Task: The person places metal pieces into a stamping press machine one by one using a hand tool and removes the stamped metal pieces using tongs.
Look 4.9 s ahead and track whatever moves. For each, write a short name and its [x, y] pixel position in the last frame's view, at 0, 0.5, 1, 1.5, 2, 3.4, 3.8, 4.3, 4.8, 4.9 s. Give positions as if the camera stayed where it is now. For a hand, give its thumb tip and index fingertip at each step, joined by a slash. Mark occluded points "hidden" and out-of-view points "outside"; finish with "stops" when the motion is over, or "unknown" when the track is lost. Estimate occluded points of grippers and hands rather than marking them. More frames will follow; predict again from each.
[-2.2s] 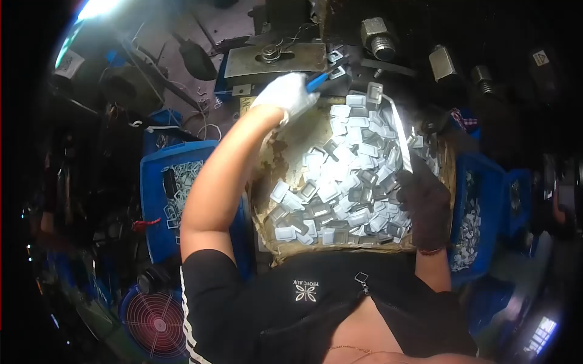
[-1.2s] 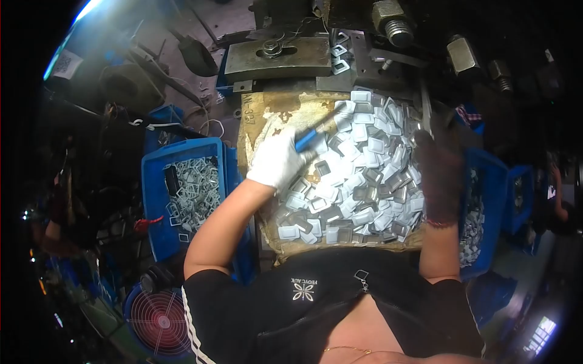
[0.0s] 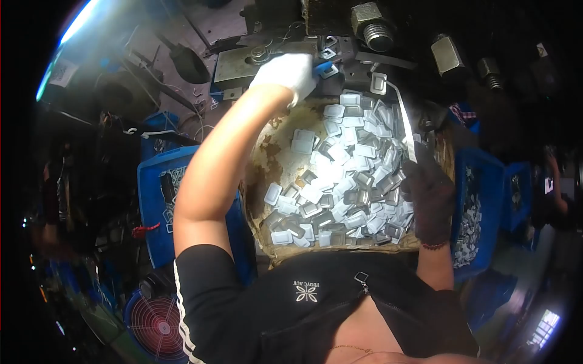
blue-handled flat tool: [324, 66] [317, 115] [291, 125] [280, 109] [294, 102] [297, 107] [287, 105] [281, 117] [337, 64] [339, 58]
long metal tongs: [407, 130] [391, 102] [411, 123] [351, 168] [353, 161] [401, 108] [354, 167] [370, 156] [411, 138] [412, 130]
rectangular metal piece: [303, 141] [302, 134] [301, 126] [300, 118] [312, 115] hidden hidden hidden hidden hidden
rectangular metal piece: hidden hidden hidden hidden hidden [299, 135] [306, 117] [334, 106] [385, 84] [387, 77]
left hand: [309, 76]/[304, 75] [314, 128]/[306, 111] [293, 134]/[285, 128] [305, 118]/[292, 109] [317, 119]/[313, 107] [295, 116]/[284, 111] [308, 119]/[306, 117] [296, 135]/[292, 128] [319, 69]/[312, 67] [322, 67]/[316, 66]
right hand: [409, 166]/[416, 146] [390, 127]/[396, 107] [404, 157]/[416, 139] [359, 203]/[360, 182] [365, 202]/[368, 179] [392, 135]/[406, 113] [363, 206]/[364, 181] [374, 193]/[380, 174] [410, 173]/[416, 156] [411, 165]/[416, 148]

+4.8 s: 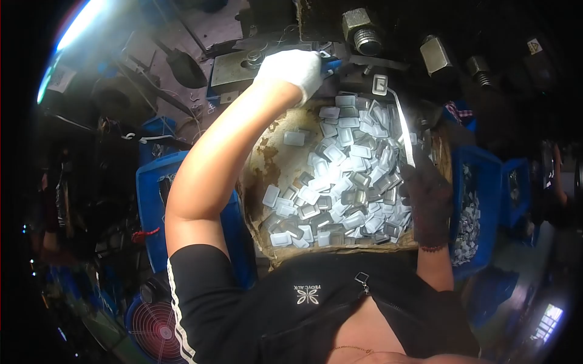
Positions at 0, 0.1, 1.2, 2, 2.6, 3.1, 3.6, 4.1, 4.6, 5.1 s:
blue-handled flat tool: [332, 66] [333, 60] [285, 108] [310, 74] [309, 112] [286, 113] [266, 120] [281, 121] [289, 103] [328, 115]
long metal tongs: [406, 136] [407, 129] [353, 165] [396, 144] [392, 102] [399, 105] [403, 133] [355, 180] [367, 169] [391, 158]
rectangular metal piece: [294, 138] [294, 138] [307, 118] [365, 95] hidden hidden hidden hidden hidden hidden
rectangular metal piece: hidden hidden hidden [303, 125] hidden hidden [289, 130] [303, 136] hidden hidden
left hand: [314, 72]/[307, 70] [317, 69]/[311, 68] [308, 118]/[308, 120] [303, 87]/[290, 80] [306, 124]/[295, 113] [296, 123]/[280, 122] [289, 130]/[287, 130] [302, 138]/[302, 130] [303, 124]/[303, 114] [327, 141]/[312, 129]
right hand: [407, 172]/[412, 155] [407, 163]/[412, 147] [362, 203]/[364, 181] [399, 179]/[405, 163] [390, 128]/[395, 111] [394, 134]/[399, 115] [402, 165]/[406, 144] [365, 219]/[367, 196] [375, 207]/[380, 184] [399, 193]/[401, 174]

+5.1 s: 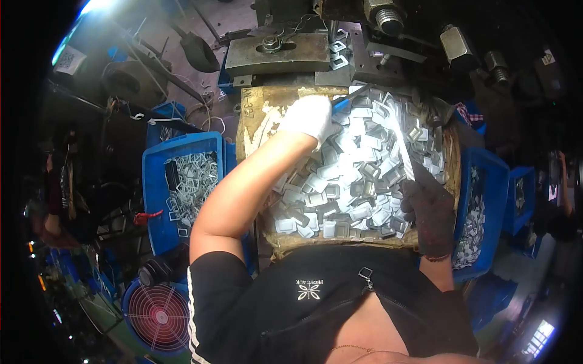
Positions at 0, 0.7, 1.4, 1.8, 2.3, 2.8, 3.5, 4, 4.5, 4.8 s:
blue-handled flat tool: [341, 104] [310, 94] [347, 52] [297, 89] [291, 142] [421, 220] [370, 175] [268, 165] [266, 137] [251, 108]
long metal tongs: [403, 150] [371, 159] [419, 125] [402, 96] [455, 130] [486, 196] [464, 160] stops
rectangular metal piece: hidden [333, 110] [395, 75] hidden hidden hidden hidden hidden hidden hidden
left hand: [339, 129]/[324, 117] [331, 108]/[327, 111] [330, 62]/[326, 64] [304, 99]/[291, 94] [297, 148]/[293, 139] [404, 217]/[419, 203] [351, 177]/[377, 154] [276, 172]/[260, 168] [279, 148]/[269, 147] [264, 121]/[251, 117]
right hand: [408, 185]/[411, 167] [379, 199]/[382, 177] [419, 157]/[425, 143] [401, 125]/[406, 105] [444, 159]/[456, 136] [476, 209]/[487, 197] [462, 187]/[464, 170] stops

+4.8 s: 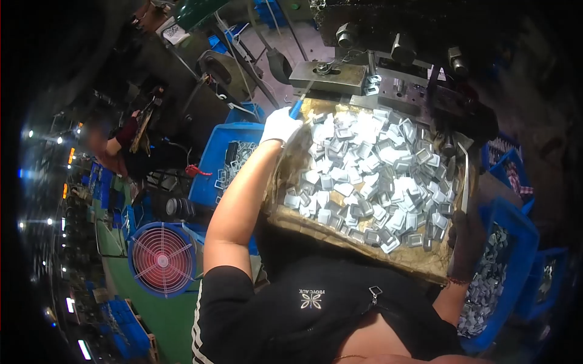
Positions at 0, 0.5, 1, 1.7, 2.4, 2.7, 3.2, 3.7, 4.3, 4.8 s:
blue-handled flat tool: [297, 108] [314, 109] [323, 104] [352, 96] [351, 129] [345, 127] [329, 105] [330, 107] [376, 83] [353, 114]
long metal tongs: [466, 186] [467, 182] [366, 156] [415, 149] [405, 110] [413, 113] [370, 155] [368, 158] [424, 135] [405, 109]
rectangular metal piece: hidden hidden [339, 118] [401, 107] hidden hidden hidden hidden hidden hidden
rectangular metal piece: hidden hidden hidden hidden hidden hidden [341, 116] [342, 117] [408, 96] hidden
left hand: [303, 119]/[296, 115] [321, 117]/[312, 116] [335, 113]/[334, 119] [349, 106]/[343, 100] [346, 134]/[349, 123] [337, 131]/[335, 122] [342, 118]/[341, 116] [340, 116]/[343, 122] [365, 91]/[356, 90] [351, 122]/[343, 116]
right hand: [461, 215]/[466, 198] [461, 209]/[468, 199] [367, 187]/[376, 172] [411, 178]/[421, 166] [400, 133]/[407, 122] [407, 135]/[416, 120] [369, 183]/[378, 168] [365, 183]/[376, 172] [418, 162]/[431, 147] [404, 133]/[408, 113]

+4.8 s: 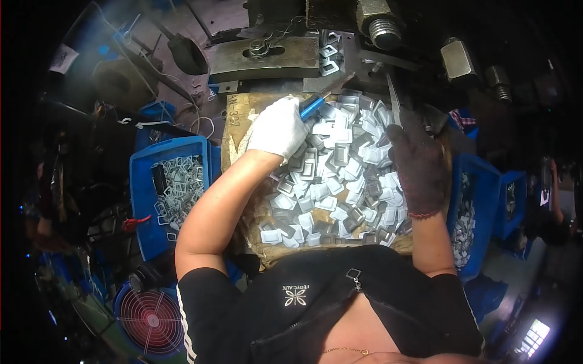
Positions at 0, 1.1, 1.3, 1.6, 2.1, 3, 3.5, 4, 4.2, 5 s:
blue-handled flat tool: [313, 106] [272, 96] [306, 89] [344, 58] [310, 116] [276, 96] [316, 68] [317, 92] [305, 107] [276, 102]
long metal tongs: [394, 102] [372, 153] [387, 151] [416, 143] [395, 102] [350, 167] [401, 150] [403, 109] [393, 102] [353, 158]
rectangular metal piece: hidden [333, 102] [351, 100] [391, 90] hidden hidden hidden hidden hidden hidden
rectangular metal piece: hidden hidden hidden hidden hidden [302, 121] [372, 98] hidden hidden hidden
left hand: [315, 119]/[299, 110] [289, 105]/[277, 111] [310, 105]/[288, 97] [330, 69]/[317, 67] [304, 122]/[305, 105] [297, 114]/[290, 102] [307, 81]/[292, 76] [326, 108]/[307, 95] [304, 121]/[287, 108] [298, 109]/[299, 111]
right hand: [395, 133]/[399, 109] [378, 195]/[383, 173] [392, 189]/[397, 167] [416, 179]/[424, 157] [396, 131]/[400, 112] [363, 206]/[364, 184] [403, 187]/[409, 166] [400, 140]/[403, 122] [389, 127]/[398, 110] [361, 199]/[365, 175]

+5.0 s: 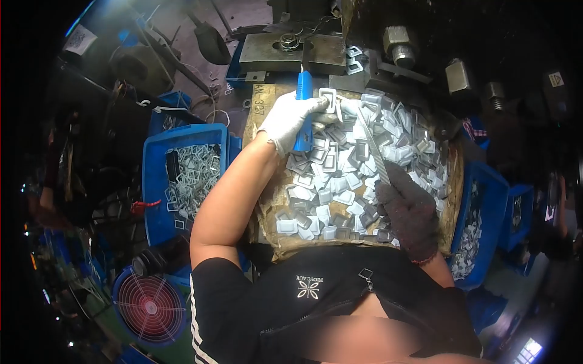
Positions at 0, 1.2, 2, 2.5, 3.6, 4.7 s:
blue-handled flat tool: [304, 94] [356, 50] [312, 87] [326, 104] [324, 87] [310, 89]
long metal tongs: [375, 153] [429, 117] [398, 149] [380, 147] [418, 106] [389, 153]
rectangular metal piece: hidden hidden [329, 93] [342, 91] hidden hidden
left hand: [325, 102]/[325, 105] [345, 60]/[335, 55] [338, 101]/[335, 104] [346, 107]/[345, 118] [331, 104]/[305, 97] [322, 107]/[305, 107]
right hand: [382, 192]/[385, 170] [428, 145]/[430, 127] [400, 186]/[405, 165] [384, 184]/[388, 163] [416, 133]/[420, 119] [393, 190]/[397, 172]

